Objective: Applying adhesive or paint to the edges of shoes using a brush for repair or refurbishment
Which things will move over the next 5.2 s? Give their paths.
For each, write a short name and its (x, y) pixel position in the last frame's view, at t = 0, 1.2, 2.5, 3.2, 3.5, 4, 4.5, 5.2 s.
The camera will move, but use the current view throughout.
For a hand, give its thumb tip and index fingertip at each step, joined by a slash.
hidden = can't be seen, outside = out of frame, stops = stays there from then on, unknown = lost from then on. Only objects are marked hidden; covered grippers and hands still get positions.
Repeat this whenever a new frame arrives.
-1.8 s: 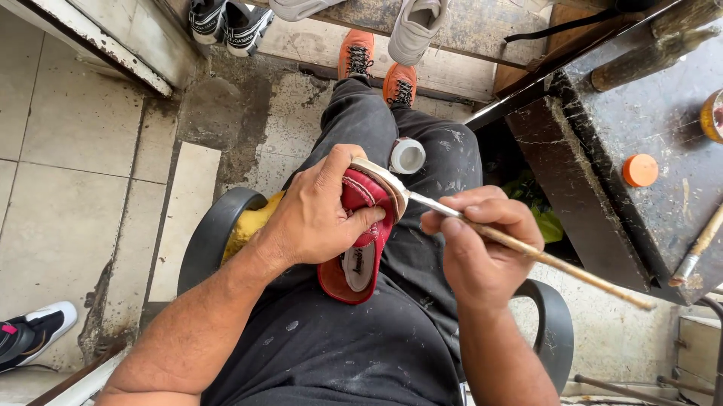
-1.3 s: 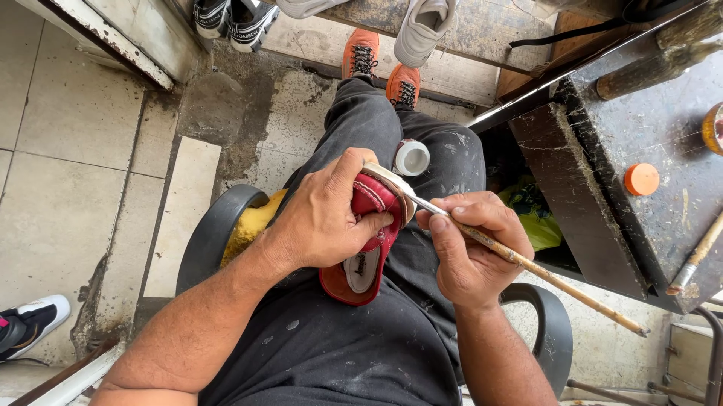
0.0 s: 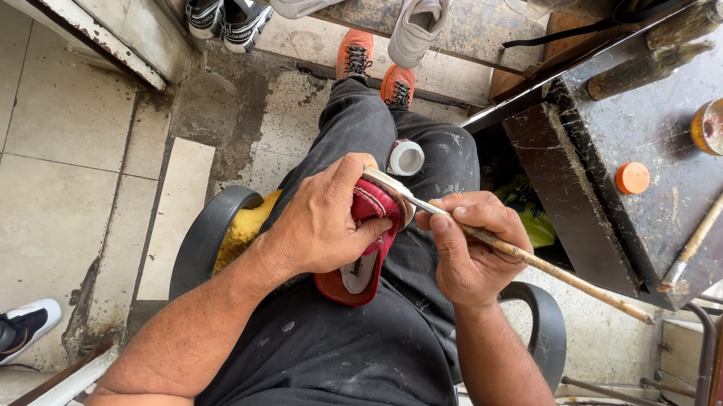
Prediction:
red loafer with white sole: (361, 239) (363, 239) (363, 238) (370, 237) (371, 237) (378, 242) (368, 245) (352, 208)
thin long wooden paintbrush: (525, 257) (535, 278) (568, 253) (443, 269) (445, 282) (500, 236) (462, 267) (569, 224)
left hand: (388, 224)/(372, 172) (383, 222)/(368, 169) (386, 220)/(368, 164) (402, 213)/(391, 158) (408, 208)/(405, 153) (422, 250)/(444, 169) (422, 234)/(443, 174) (387, 176)/(376, 124)
right hand: (439, 216)/(460, 219) (434, 215)/(454, 225) (454, 219)/(462, 221) (411, 231)/(408, 190) (404, 242)/(412, 190) (429, 253)/(440, 175) (431, 243)/(426, 186) (512, 202)/(478, 208)

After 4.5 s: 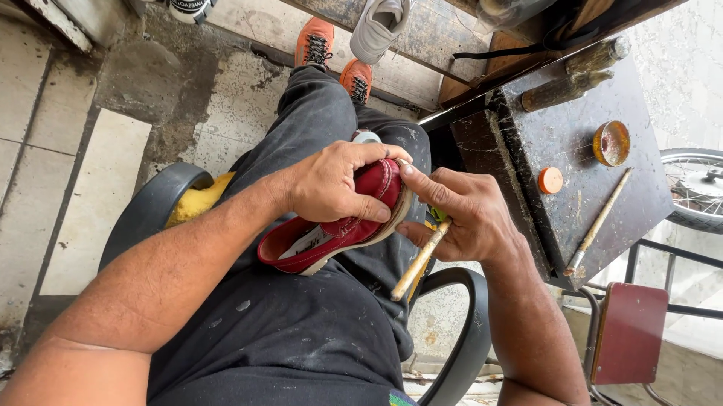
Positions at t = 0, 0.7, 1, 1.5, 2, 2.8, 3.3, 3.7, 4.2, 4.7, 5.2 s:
red loafer with white sole: (341, 226) (323, 191) (300, 189) (297, 195) (302, 203) (317, 214) (322, 214) (323, 216) (327, 213) (335, 218) (334, 218)
thin long wooden paintbrush: (429, 246) (516, 211) (443, 167) (424, 147) (448, 153) (464, 224) (456, 237) (441, 252) (483, 245) (487, 222) (487, 220)
left hand: (392, 216)/(412, 162) (359, 161)/(351, 110) (313, 158)/(305, 113) (301, 148)/(284, 119) (311, 162)/(294, 130) (336, 174)/(326, 138) (346, 176)/(333, 140) (347, 178)/(335, 140) (342, 181)/(334, 137) (349, 192)/(341, 143) (342, 192)/(340, 148)
right hand: (400, 225)/(401, 169) (471, 190)/(440, 196) (401, 164)/(397, 163) (387, 149)/(389, 147) (417, 143)/(425, 155) (392, 195)/(399, 205) (389, 186)/(390, 204) (385, 191)/(384, 208) (396, 200)/(404, 210) (398, 170)/(414, 178) (402, 186)/(418, 199)

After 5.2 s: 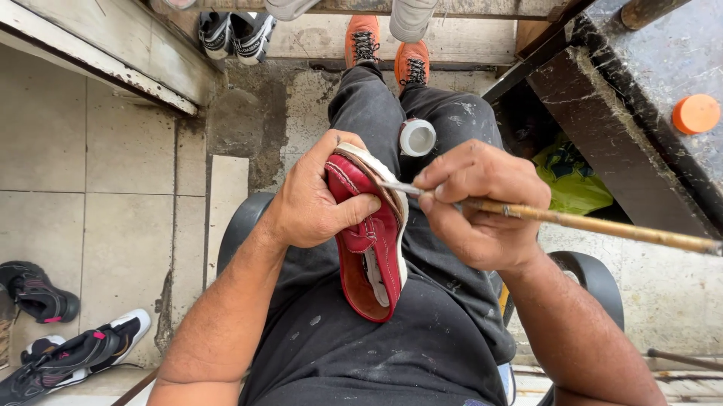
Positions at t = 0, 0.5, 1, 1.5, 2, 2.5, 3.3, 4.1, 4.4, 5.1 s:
red loafer with white sole: (371, 231) (363, 229) (355, 214) (351, 213) (358, 215) (358, 216) (364, 215) (352, 217) stops
thin long wooden paintbrush: (537, 214) (562, 179) (463, 135) (497, 115) (503, 199) (478, 229) (485, 220) (498, 141) (451, 136) (503, 206)
left hand: (374, 202)/(363, 157) (364, 199)/(351, 151) (370, 195)/(308, 131) (340, 187)/(310, 122) (354, 192)/(328, 117) (357, 189)/(327, 115) (364, 191)/(337, 114) (344, 200)/(318, 121) (340, 200)/(313, 122) (348, 200)/(326, 120)
right hand: (421, 191)/(442, 203) (452, 182)/(463, 179) (433, 139)/(431, 136) (443, 134)/(453, 130) (424, 186)/(437, 186) (404, 194)/(411, 203) (407, 184)/(413, 195) (452, 146)/(449, 143) (424, 142)/(423, 139) (430, 200)/(445, 197)

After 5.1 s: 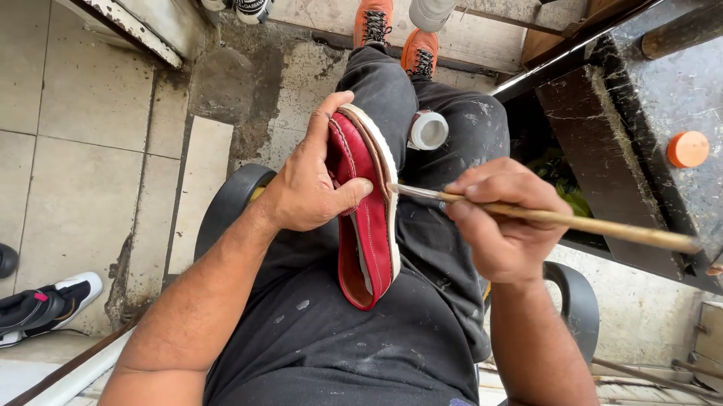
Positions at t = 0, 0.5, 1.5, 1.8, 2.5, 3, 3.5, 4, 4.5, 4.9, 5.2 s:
red loafer with white sole: (366, 208) (367, 206) (369, 208) (371, 206) (375, 208) (380, 206) (385, 220) stops
thin long wooden paintbrush: (533, 215) (522, 223) (521, 237) (492, 250) (512, 250) (492, 272) (511, 261) (533, 237) (525, 269) (539, 255) (528, 229)
left hand: (362, 187)/(350, 98) (363, 187)/(351, 97) (368, 187)/(355, 99) (374, 185)/(353, 95) (376, 183)/(357, 95) (382, 186)/(363, 95) (387, 206)/(381, 106) (391, 212)/(385, 113) (382, 204)/(374, 107) (387, 208)/(378, 108) (389, 211)/(380, 111)
right hand: (455, 200)/(472, 199) (441, 199)/(450, 204) (436, 205)/(439, 212) (426, 200)/(427, 215) (441, 209)/(450, 222) (440, 207)/(438, 220) (442, 200)/(455, 210) (447, 181)/(456, 191) (451, 217)/(458, 237) (454, 203)/(469, 218) (447, 183)/(462, 195)

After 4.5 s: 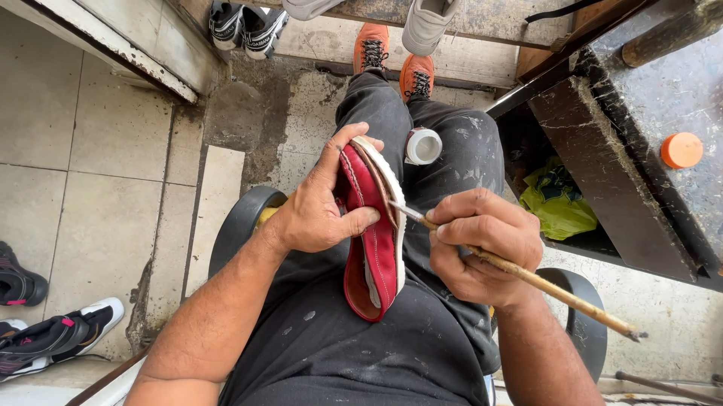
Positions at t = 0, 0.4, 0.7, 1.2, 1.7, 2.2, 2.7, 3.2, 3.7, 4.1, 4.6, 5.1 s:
red loafer with white sole: (374, 230) (377, 230) (377, 233) (373, 229) (371, 227) (369, 221) (367, 223) (356, 237) (351, 239) (357, 244) (358, 235) (364, 238)
thin long wooden paintbrush: (506, 266) (516, 252) (504, 228) (521, 249) (530, 253) (479, 261) (608, 193) (414, 234) (395, 251) (391, 261) (400, 257) (406, 267)
left hand: (376, 215)/(364, 127) (381, 218)/(366, 128) (382, 221)/(369, 131) (375, 217)/(363, 130) (372, 216)/(359, 127) (372, 202)/(352, 121) (377, 201)/(354, 137) (326, 213)/(331, 173) (345, 219)/(341, 195) (356, 223)/(351, 204) (376, 253)/(372, 203) (382, 244)/(377, 215)
right hand: (436, 222)/(443, 239) (437, 208)/(450, 221) (429, 190)/(442, 201) (438, 218)/(453, 231) (442, 234)/(450, 245) (420, 212)/(424, 227) (495, 193)/(486, 171) (375, 225)/(360, 199) (370, 231)/(367, 211) (375, 231)/(374, 216) (375, 239)/(377, 204) (386, 239)/(383, 211)

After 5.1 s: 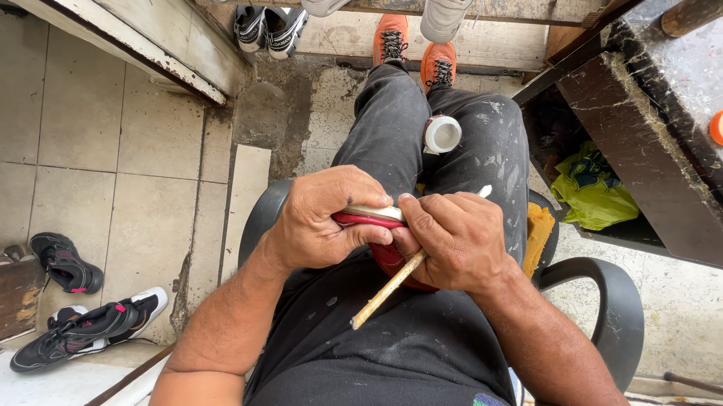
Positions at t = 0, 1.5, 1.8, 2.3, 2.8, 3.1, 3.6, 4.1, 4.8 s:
red loafer with white sole: (378, 229) (388, 224) (387, 223) (395, 212) (399, 219) (400, 219) (395, 225) (397, 230) (388, 242)
thin long wooden paintbrush: (420, 257) (433, 269) (443, 268) (513, 159) (510, 165) (511, 159) (484, 186) (486, 221) (485, 289)
left hand: (395, 234)/(389, 206) (402, 230)/(395, 196) (401, 223)/(399, 187) (414, 144)/(418, 107) (429, 161)/(425, 114) (431, 159)/(422, 119) (433, 154)/(426, 113) (435, 188)/(434, 119) (422, 197)/(431, 178)
right hand: (400, 230)/(398, 203) (413, 212)/(412, 217) (416, 207)/(422, 205) (450, 167)/(441, 150) (451, 164)/(443, 153) (448, 162)/(444, 155) (435, 181)/(437, 164) (446, 189)/(445, 169) (444, 222)/(442, 205)

